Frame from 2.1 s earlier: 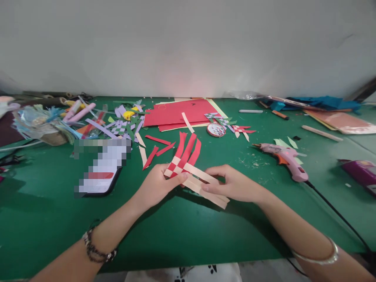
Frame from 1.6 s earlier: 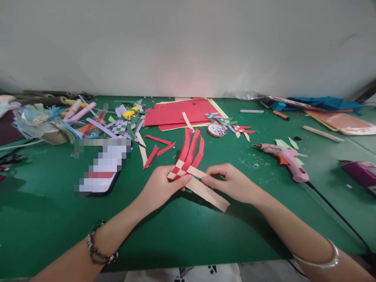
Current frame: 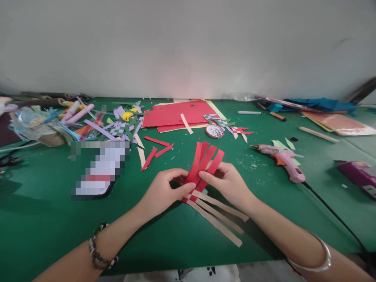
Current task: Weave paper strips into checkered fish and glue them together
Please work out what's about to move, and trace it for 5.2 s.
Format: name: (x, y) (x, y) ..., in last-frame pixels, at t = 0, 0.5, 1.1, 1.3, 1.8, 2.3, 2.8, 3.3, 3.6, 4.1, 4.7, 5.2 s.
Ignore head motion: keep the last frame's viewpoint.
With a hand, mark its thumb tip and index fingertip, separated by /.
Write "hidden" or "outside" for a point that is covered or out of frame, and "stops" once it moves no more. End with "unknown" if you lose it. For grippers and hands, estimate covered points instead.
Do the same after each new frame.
red and cream woven paper strips: (201, 190) (198, 196) (197, 182) (196, 174) (201, 171) (178, 129) (183, 188) (183, 188) (185, 187) stops
left hand: (194, 182)/(192, 186) (191, 185)/(184, 194) (189, 179)/(185, 187) (185, 173)/(187, 178) (177, 164)/(185, 166) (165, 135)/(164, 147) (125, 173)/(150, 165) (150, 172)/(156, 158) (188, 204)/(189, 184) (186, 206)/(186, 191) (185, 201)/(186, 195) (184, 199)/(187, 197)
right hand: (200, 174)/(197, 176) (208, 164)/(208, 166) (227, 148)/(227, 153) (239, 145)/(234, 149) (253, 148)/(250, 153) (250, 136)/(242, 134) (246, 137)/(244, 141) (242, 141)/(239, 144) (218, 162)/(213, 164) (205, 207)/(204, 200) (205, 203)/(206, 201) (205, 199)/(207, 201)

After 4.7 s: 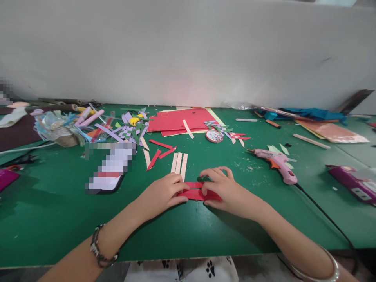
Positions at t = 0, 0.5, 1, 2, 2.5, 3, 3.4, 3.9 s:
pink hot glue gun: (278, 161) (278, 161) (278, 161) (278, 161) (278, 161) (250, 172) (226, 182) (219, 186)
left hand: (187, 198)/(187, 193) (186, 197)/(188, 195) (183, 192)/(185, 197) (179, 191)/(180, 198) (176, 184)/(181, 197) (169, 187)/(169, 198) (173, 191)/(168, 203) (172, 186)/(171, 202)
right hand: (204, 201)/(205, 199) (205, 197)/(206, 199) (207, 177)/(202, 183) (226, 215)/(216, 203) (286, 175)/(287, 177) unknown

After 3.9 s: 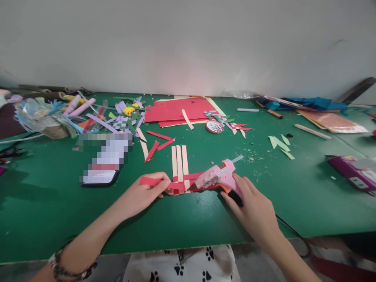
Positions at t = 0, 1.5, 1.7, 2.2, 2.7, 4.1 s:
pink hot glue gun: (220, 177) (235, 176) (240, 174) (251, 174) (261, 175) (280, 162)
left hand: (172, 179)/(171, 194) (172, 179)/(168, 193) (172, 180)/(167, 193) (173, 180)/(169, 193) (173, 179)/(167, 193) (180, 191)/(183, 198)
right hand: (225, 191)/(230, 177) (243, 188)/(243, 179) (248, 188)/(247, 178) (259, 189)/(259, 180) (270, 191)/(270, 181) (237, 177)/(213, 184)

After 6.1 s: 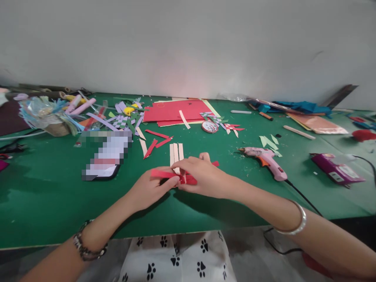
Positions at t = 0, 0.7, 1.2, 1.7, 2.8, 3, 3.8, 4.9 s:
left hand: (178, 176)/(178, 186) (177, 192)/(182, 188) (178, 194)/(182, 189) (180, 195)/(182, 189) (124, 144)/(135, 137) (169, 200)/(176, 181) (178, 220)/(184, 188) (177, 217)/(185, 188)
right hand: (179, 186)/(174, 176) (212, 171)/(207, 171) (217, 173)/(213, 176) (218, 174)/(213, 177) (232, 177)/(222, 176) (212, 192)/(203, 187) (192, 208)/(193, 186) (187, 210)/(189, 185)

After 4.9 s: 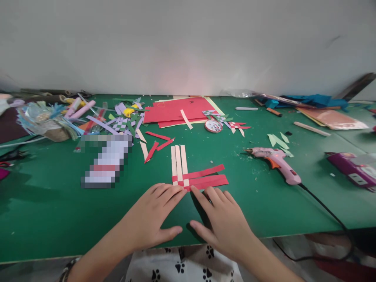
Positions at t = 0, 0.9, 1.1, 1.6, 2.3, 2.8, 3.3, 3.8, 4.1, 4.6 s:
red and cream woven paper strips: (189, 177) (189, 177) (189, 177) (189, 177) (187, 175) (185, 175) (198, 158) (194, 155) (195, 154) (196, 158)
left hand: (181, 227)/(188, 195) (176, 224)/(188, 194) (176, 224)/(188, 195) (175, 223)/(187, 195) (183, 184)/(182, 172) (183, 183)/(185, 157) (192, 162)/(191, 154) (187, 161)/(186, 149) (188, 160)/(190, 162) (192, 163)/(194, 164)
right hand: (191, 220)/(193, 191) (217, 205)/(216, 186) (221, 202)/(220, 184) (223, 202)/(222, 184) (216, 162)/(208, 156) (189, 176)/(179, 161) (197, 155)/(197, 138) (201, 153)/(206, 144) (202, 154)/(209, 144) (194, 159)/(192, 162)

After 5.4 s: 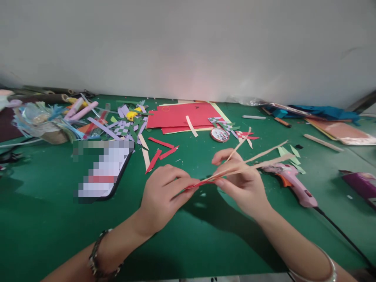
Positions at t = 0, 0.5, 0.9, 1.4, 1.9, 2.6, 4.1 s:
red and cream woven paper strips: (213, 177) (211, 179) (210, 177) (207, 174) (195, 170) (190, 166) (194, 177)
left hand: (195, 183)/(197, 187) (190, 181)/(195, 183) (195, 182)/(197, 185) (195, 180)/(197, 188) (187, 169)/(184, 184) (183, 165)/(181, 176) (185, 172)/(190, 172)
right hand: (214, 179)/(211, 181) (214, 180)/(211, 183) (210, 180)/(208, 182) (207, 175)/(202, 181) (224, 158)/(220, 151) (192, 168)/(190, 161) (187, 172)/(185, 176)

